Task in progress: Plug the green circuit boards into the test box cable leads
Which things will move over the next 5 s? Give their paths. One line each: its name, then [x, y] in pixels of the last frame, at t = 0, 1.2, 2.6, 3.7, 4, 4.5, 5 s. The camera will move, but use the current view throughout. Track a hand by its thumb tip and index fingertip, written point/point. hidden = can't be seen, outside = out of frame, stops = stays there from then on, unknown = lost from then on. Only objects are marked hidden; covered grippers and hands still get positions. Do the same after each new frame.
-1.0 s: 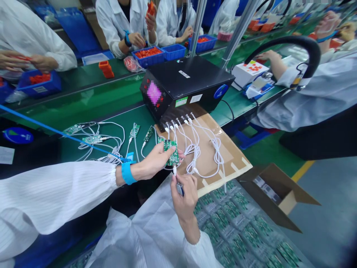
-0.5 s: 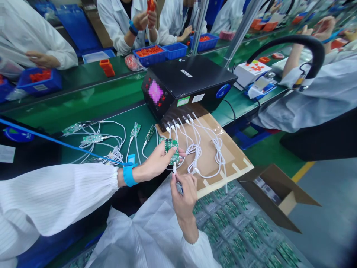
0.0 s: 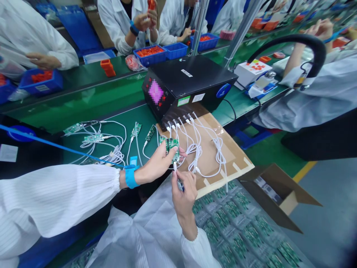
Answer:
green circuit board: [173, 150] [177, 150] [181, 152] [185, 152] [186, 149] [183, 155] [183, 156]
green circuit board: [162, 141] [162, 141] [162, 141] [162, 141] [162, 141] [178, 133] [193, 143]
white cable lead: [175, 167] [175, 169] [177, 173] [177, 176] [177, 174] [172, 165] [172, 166]
left hand: [182, 145]/[180, 147] [187, 148]/[187, 141] [191, 155]/[190, 152] [201, 154]/[189, 160] [196, 153]/[188, 156] [185, 137]/[187, 133] [201, 139]/[200, 137]
right hand: [175, 174]/[174, 173] [198, 173]/[197, 170] [198, 156]/[197, 152] [200, 152]/[197, 150] [199, 150]/[196, 149] [196, 149]/[192, 149] [202, 175]/[200, 173]

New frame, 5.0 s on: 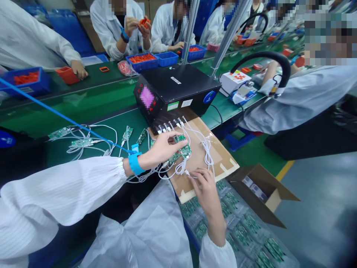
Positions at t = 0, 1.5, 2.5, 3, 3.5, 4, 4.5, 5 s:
green circuit board: [183, 146] [193, 155] [194, 152] [196, 148] [198, 152] [216, 152] [216, 153] [216, 156]
white cable lead: [188, 173] [200, 169] [200, 167] [204, 163] [200, 168] [216, 168] stops
left hand: [189, 142]/[188, 140] [200, 154]/[193, 155] [201, 152]/[196, 151] [204, 147]/[199, 143] [207, 148]/[207, 146] [223, 140]/[222, 147] [223, 143]/[221, 151] [224, 146]/[220, 152]
right hand: [191, 177]/[190, 175] [202, 174]/[198, 169] [202, 172]/[198, 168] [212, 174]/[213, 168] [231, 179]/[229, 176] [220, 151]/[220, 146] [220, 150]/[220, 145] [222, 151]/[220, 148]

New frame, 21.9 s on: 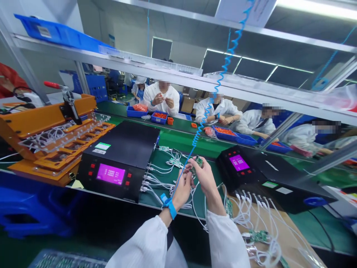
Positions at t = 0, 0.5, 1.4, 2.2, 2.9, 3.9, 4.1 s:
green circuit board with white lead: [198, 162] [189, 150] hidden hidden hidden hidden hidden
green circuit board with white lead: [176, 162] [176, 162] [178, 161] [196, 153] [190, 156] [187, 145] [188, 143]
left hand: [192, 171]/[192, 175] [180, 170]/[182, 178] [175, 159]/[176, 167] [185, 162]/[188, 171] [193, 165]/[193, 176] [186, 162]/[186, 170] [177, 162]/[181, 167]
right hand: [189, 157]/[192, 161] [185, 145]/[193, 152] [180, 165]/[180, 163] [188, 150]/[195, 158] [183, 152]/[185, 158] [184, 140]/[185, 143] [185, 141]/[188, 143]

